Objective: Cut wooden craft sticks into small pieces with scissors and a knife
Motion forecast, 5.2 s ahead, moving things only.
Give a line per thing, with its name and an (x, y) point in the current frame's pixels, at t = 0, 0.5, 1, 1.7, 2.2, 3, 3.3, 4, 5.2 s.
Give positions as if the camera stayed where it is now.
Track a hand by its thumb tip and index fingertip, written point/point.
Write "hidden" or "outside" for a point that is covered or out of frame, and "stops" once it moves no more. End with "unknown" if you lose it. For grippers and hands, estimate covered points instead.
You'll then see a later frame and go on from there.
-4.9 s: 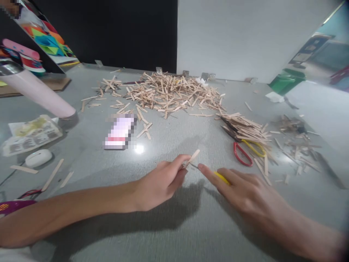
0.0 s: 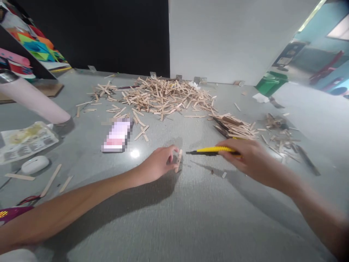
yellow utility knife: (214, 151) (220, 155) (229, 156) (218, 165) (218, 165) (217, 169) (217, 166) stops
wooden craft stick: (178, 161) (188, 165) (187, 165) (185, 167) stops
left hand: (179, 165)/(179, 155) (181, 169)/(191, 164) (186, 179)/(188, 166) (184, 179)/(191, 160) (186, 179)/(194, 161) stops
right hand: (220, 151)/(216, 150) (204, 159)/(211, 159) (200, 159)/(204, 166) (190, 162)/(194, 169) (190, 163)/(191, 168) (189, 164)/(193, 171) (190, 163)/(198, 170) stops

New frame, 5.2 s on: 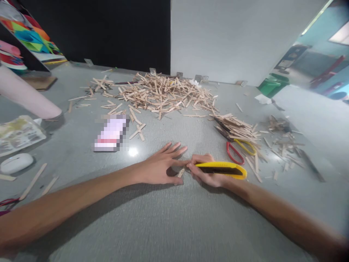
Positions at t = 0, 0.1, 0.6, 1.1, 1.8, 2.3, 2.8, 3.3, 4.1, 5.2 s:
yellow utility knife: (219, 169) (219, 169) (218, 173) (218, 170) (199, 161) (217, 142) (216, 167) (212, 169) (207, 169) (202, 166)
wooden craft stick: (183, 170) (182, 171) (182, 171) (183, 170) (181, 166) (180, 169) (185, 155) (183, 155) (178, 158) (177, 157)
left hand: (184, 184)/(192, 163) (183, 184)/(193, 163) (183, 185)/(193, 162) (182, 184)/(190, 157) (171, 166)/(174, 168) (176, 172)/(174, 179) (178, 173)/(184, 172) (180, 170)/(186, 161) (179, 168)/(181, 153) (179, 168)/(180, 152)
right hand: (187, 165)/(196, 173) (187, 166)/(195, 173) (187, 170)/(191, 175) (186, 167)/(194, 174) (203, 145)/(197, 140) (210, 143)/(204, 134) (219, 178)/(203, 154) (219, 177)/(199, 161) (206, 162)/(202, 166) (196, 160)/(197, 163)

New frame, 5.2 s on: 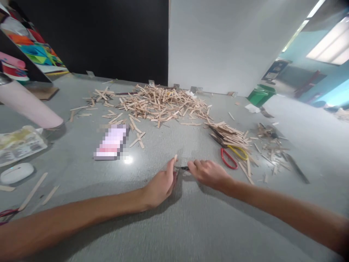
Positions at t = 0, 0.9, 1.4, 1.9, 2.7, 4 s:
left hand: (177, 173)/(178, 159) (178, 175)/(181, 159) (179, 175)/(186, 166) (180, 175)/(187, 167) (180, 173)/(183, 163) (180, 174)/(182, 160)
right hand: (194, 165)/(194, 169) (199, 164)/(197, 170) (193, 172)/(197, 173) (193, 174)/(198, 175) (204, 170)/(202, 177) (200, 167)/(199, 174)

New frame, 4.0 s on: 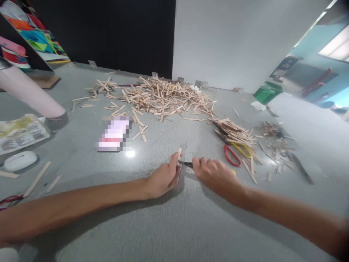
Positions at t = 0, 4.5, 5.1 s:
yellow utility knife: (204, 167) (201, 158) (197, 159)
left hand: (183, 169)/(184, 156) (182, 161)/(183, 154) (181, 161)/(184, 155)
right hand: (203, 164)/(201, 170) (236, 113)/(223, 117) (202, 152)/(202, 147)

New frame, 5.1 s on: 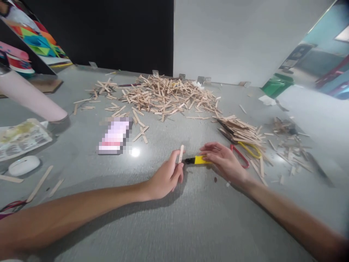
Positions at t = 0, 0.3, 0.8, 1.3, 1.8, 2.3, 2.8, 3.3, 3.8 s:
wooden craft stick: (181, 156) (181, 157) (180, 157) (181, 157) (179, 160) (180, 167) (178, 159) (178, 154) (175, 150)
left hand: (184, 163)/(187, 156) (184, 163)/(187, 156) (184, 164)/(187, 155) (184, 163)/(186, 154) (183, 173)/(193, 171) (198, 191)/(192, 188) (190, 170)/(188, 183) (184, 164)/(192, 166) (177, 159)/(177, 146)
right hand: (206, 153)/(206, 148) (210, 158)/(213, 151) (211, 180)/(219, 165) (210, 175)/(225, 167) (201, 186)/(219, 170) (195, 184)/(211, 177) (198, 169)/(206, 161) (208, 160)/(207, 153) (204, 162)/(203, 152)

